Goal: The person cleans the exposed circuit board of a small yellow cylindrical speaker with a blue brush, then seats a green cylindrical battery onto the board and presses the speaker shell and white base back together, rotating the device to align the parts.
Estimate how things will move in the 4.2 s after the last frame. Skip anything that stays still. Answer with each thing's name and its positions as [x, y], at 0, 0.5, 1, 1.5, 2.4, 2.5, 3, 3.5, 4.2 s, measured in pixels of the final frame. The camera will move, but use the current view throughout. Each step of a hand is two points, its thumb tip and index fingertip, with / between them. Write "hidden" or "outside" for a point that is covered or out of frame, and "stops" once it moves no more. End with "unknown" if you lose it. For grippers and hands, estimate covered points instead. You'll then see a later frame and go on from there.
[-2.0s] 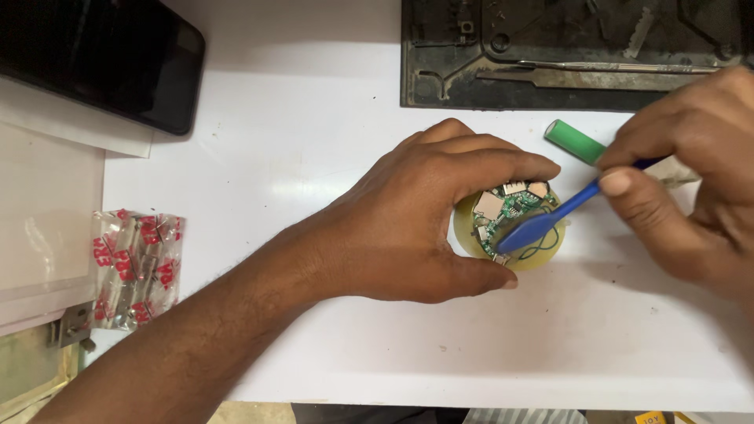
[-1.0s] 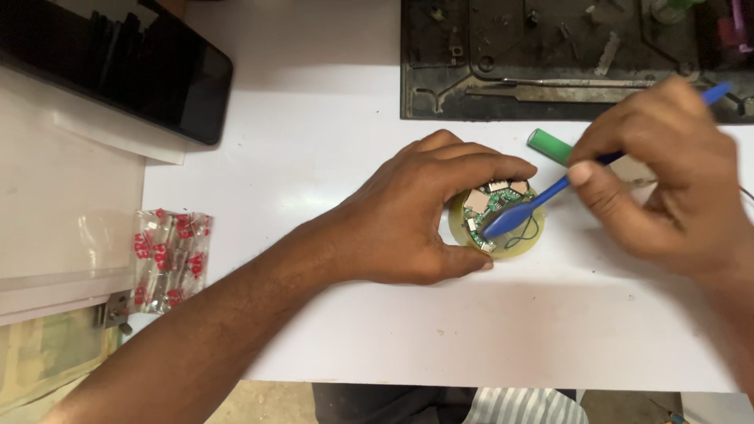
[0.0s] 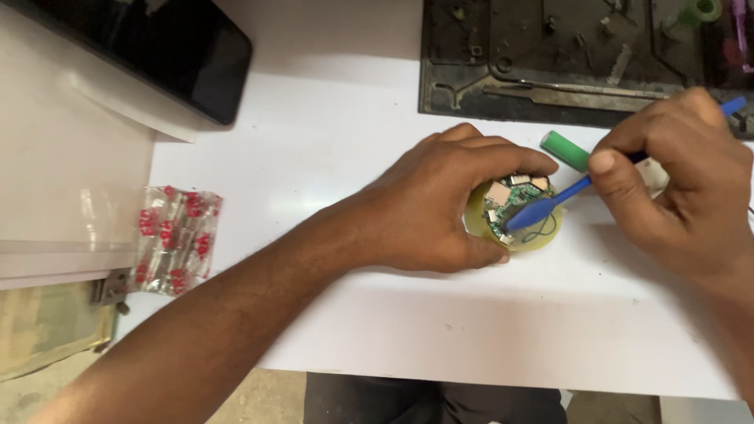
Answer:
yellow cylindrical speaker: [514, 212] [522, 222] [492, 197] [480, 211] [512, 229] [510, 230] [500, 257] [509, 234] [524, 211]
blue brush: [595, 178] [581, 193] [560, 161] [556, 181] [647, 184] [634, 184] [591, 200] [588, 189] [608, 177]
left hand: [497, 261]/[550, 166] [514, 271]/[555, 189] [486, 240]/[519, 154] [465, 252]/[503, 187] [494, 278]/[544, 190] [493, 276]/[540, 192] [490, 310]/[535, 215] [487, 280]/[533, 193] [512, 269]/[545, 149]
right hand: [589, 160]/[609, 170] [579, 172]/[594, 180] [550, 139]/[567, 150] [555, 137]/[567, 161] [670, 118]/[658, 135] [665, 139]/[658, 149] [598, 154]/[617, 158] [576, 163]/[592, 159] [600, 151]/[628, 143]

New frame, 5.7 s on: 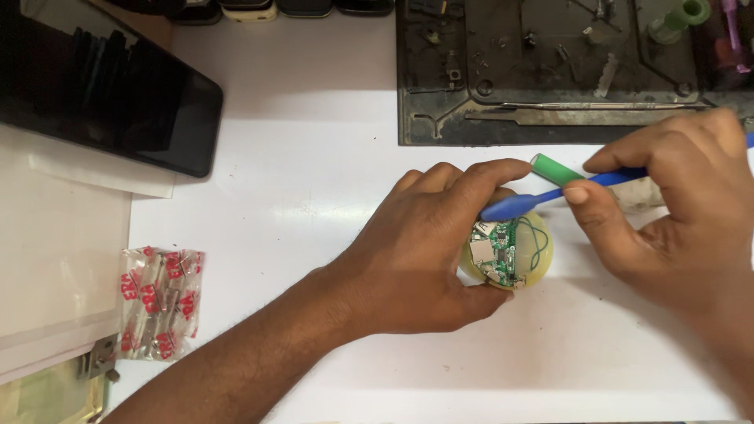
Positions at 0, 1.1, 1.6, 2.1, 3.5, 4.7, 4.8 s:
yellow cylindrical speaker: [507, 249] [493, 227] [495, 236] [496, 242] [490, 221] [470, 192] [467, 189]
blue brush: [589, 183] [593, 222] [580, 226] [573, 234] [576, 241] [561, 202] [560, 200]
left hand: [504, 299]/[524, 171] [487, 277]/[509, 180] [476, 282]/[524, 190] [468, 285]/[531, 192] [488, 268]/[498, 170] [467, 239]/[475, 146] [476, 237]/[470, 139]
right hand: [571, 190]/[602, 175] [609, 203]/[622, 193] [589, 205]/[600, 195] [580, 215]/[595, 204] [589, 221]/[598, 209] [546, 209]/[580, 186] [560, 203]/[590, 183]

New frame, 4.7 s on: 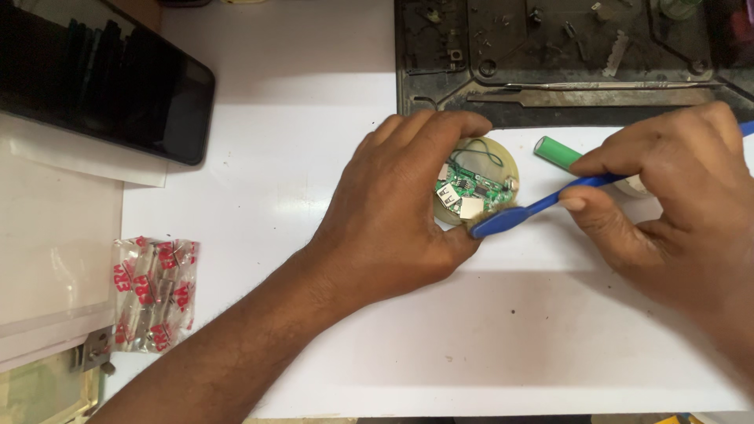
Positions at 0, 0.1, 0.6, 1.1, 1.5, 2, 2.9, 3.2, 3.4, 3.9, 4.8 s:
yellow cylindrical speaker: [476, 180] [473, 177] [476, 171] [476, 161] [474, 171] [472, 173] [476, 177] [479, 182] [479, 181] [484, 177] [478, 168]
blue brush: [571, 190] [570, 188] [570, 182] [604, 153] [601, 152] [596, 151] [564, 178] [559, 195] [561, 180] [579, 187] [592, 167]
left hand: [473, 229]/[481, 131] [483, 227]/[476, 124] [467, 217]/[476, 119] [500, 205]/[483, 132] [509, 207]/[481, 144] [509, 204]/[476, 145] [506, 218]/[494, 165] [504, 214]/[494, 167] [508, 219]/[490, 174] [504, 228]/[484, 166] [502, 220]/[473, 167]
right hand: [556, 197]/[593, 172] [571, 190]/[602, 168] [560, 185]/[590, 160] [603, 157]/[621, 150] [606, 159]/[623, 149] [600, 162]/[624, 151] [568, 179]/[581, 162] [560, 191]/[578, 177] [557, 182]/[575, 167] [581, 191]/[593, 170] [596, 163]/[598, 146]

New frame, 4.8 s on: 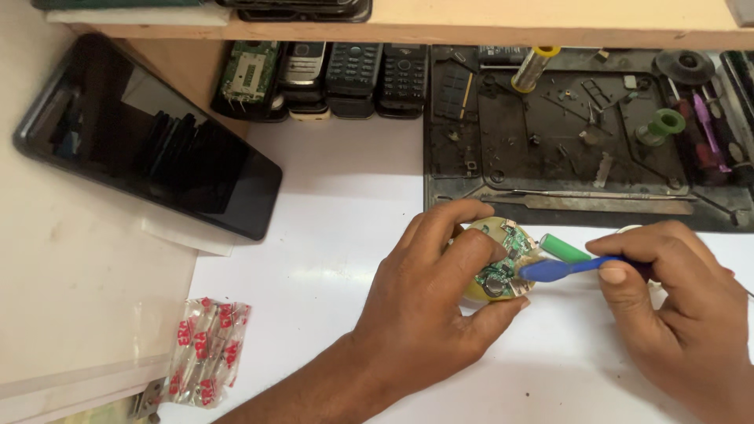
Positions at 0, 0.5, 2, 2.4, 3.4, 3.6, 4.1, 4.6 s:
yellow cylindrical speaker: [497, 260] [495, 263] [501, 279] [502, 273] [517, 273] [511, 267] [510, 263] [509, 255]
blue brush: [598, 264] [569, 292] [588, 266] [595, 270] [608, 274] [610, 261] [595, 281] [612, 253]
left hand: [519, 307]/[494, 260] [510, 308]/[488, 262] [534, 309]/[504, 265] [535, 314]/[505, 256] [521, 323]/[512, 242] [515, 315]/[508, 233] [515, 320]/[506, 227] [508, 316]/[500, 222]
right hand: [601, 261]/[602, 246] [575, 293]/[579, 274] [588, 263]/[604, 249] [595, 267]/[607, 249] [600, 275]/[615, 259] [608, 264]/[622, 253] [599, 275]/[607, 259] [605, 253]/[609, 245]

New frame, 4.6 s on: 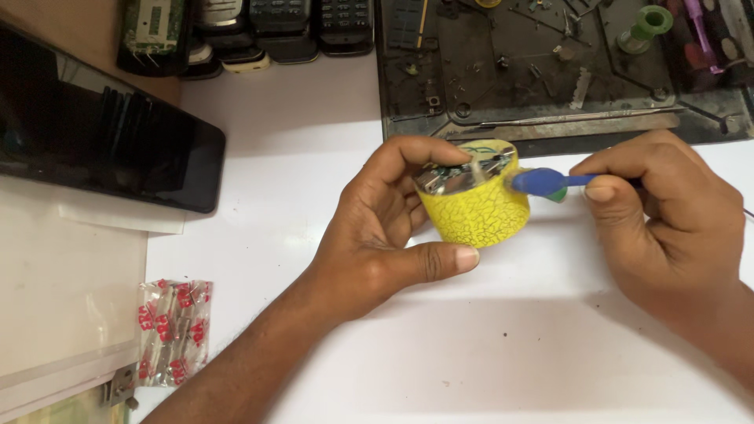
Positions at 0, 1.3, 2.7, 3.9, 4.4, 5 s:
yellow cylindrical speaker: [474, 196] [463, 195] [451, 209] [464, 194] [456, 183] [444, 182]
blue brush: [589, 180] [544, 199] [534, 199] [538, 187] [508, 238] [547, 195]
left hand: [476, 260]/[462, 161] [482, 250]/[442, 148] [473, 260]/[469, 148] [459, 235]/[455, 123] [425, 188]/[457, 120] [405, 173]/[449, 114]
right hand: [581, 181]/[587, 172] [558, 222]/[551, 201] [546, 217]/[543, 193] [549, 208]/[549, 186] [526, 243]/[526, 217] [549, 207]/[553, 189]

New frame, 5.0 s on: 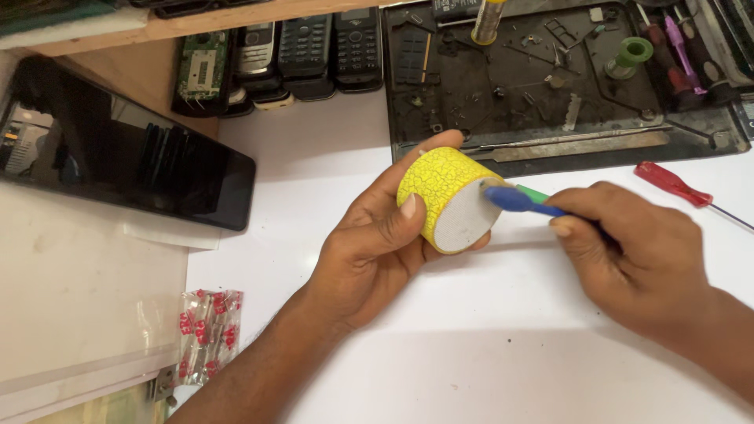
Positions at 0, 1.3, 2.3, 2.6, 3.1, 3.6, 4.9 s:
yellow cylindrical speaker: [450, 199] [458, 203] [446, 198] [453, 193] [463, 197] [444, 180] [438, 177]
blue brush: [550, 211] [545, 213] [648, 173] [581, 161] [547, 211] [521, 233] [513, 233]
round white base cap: hidden hidden [658, 194] [652, 194] [641, 194] stops
left hand: [414, 192]/[454, 140] [427, 199]/[458, 145] [466, 234]/[430, 126] [456, 220]/[440, 128] [430, 190]/[463, 146] [407, 178]/[439, 128] [407, 184]/[430, 128]
right hand: [552, 222]/[555, 205] [550, 224]/[552, 206] [627, 219]/[663, 160] [581, 185]/[582, 174] [539, 218]/[545, 202] [520, 242]/[524, 223] [517, 241]/[521, 225]

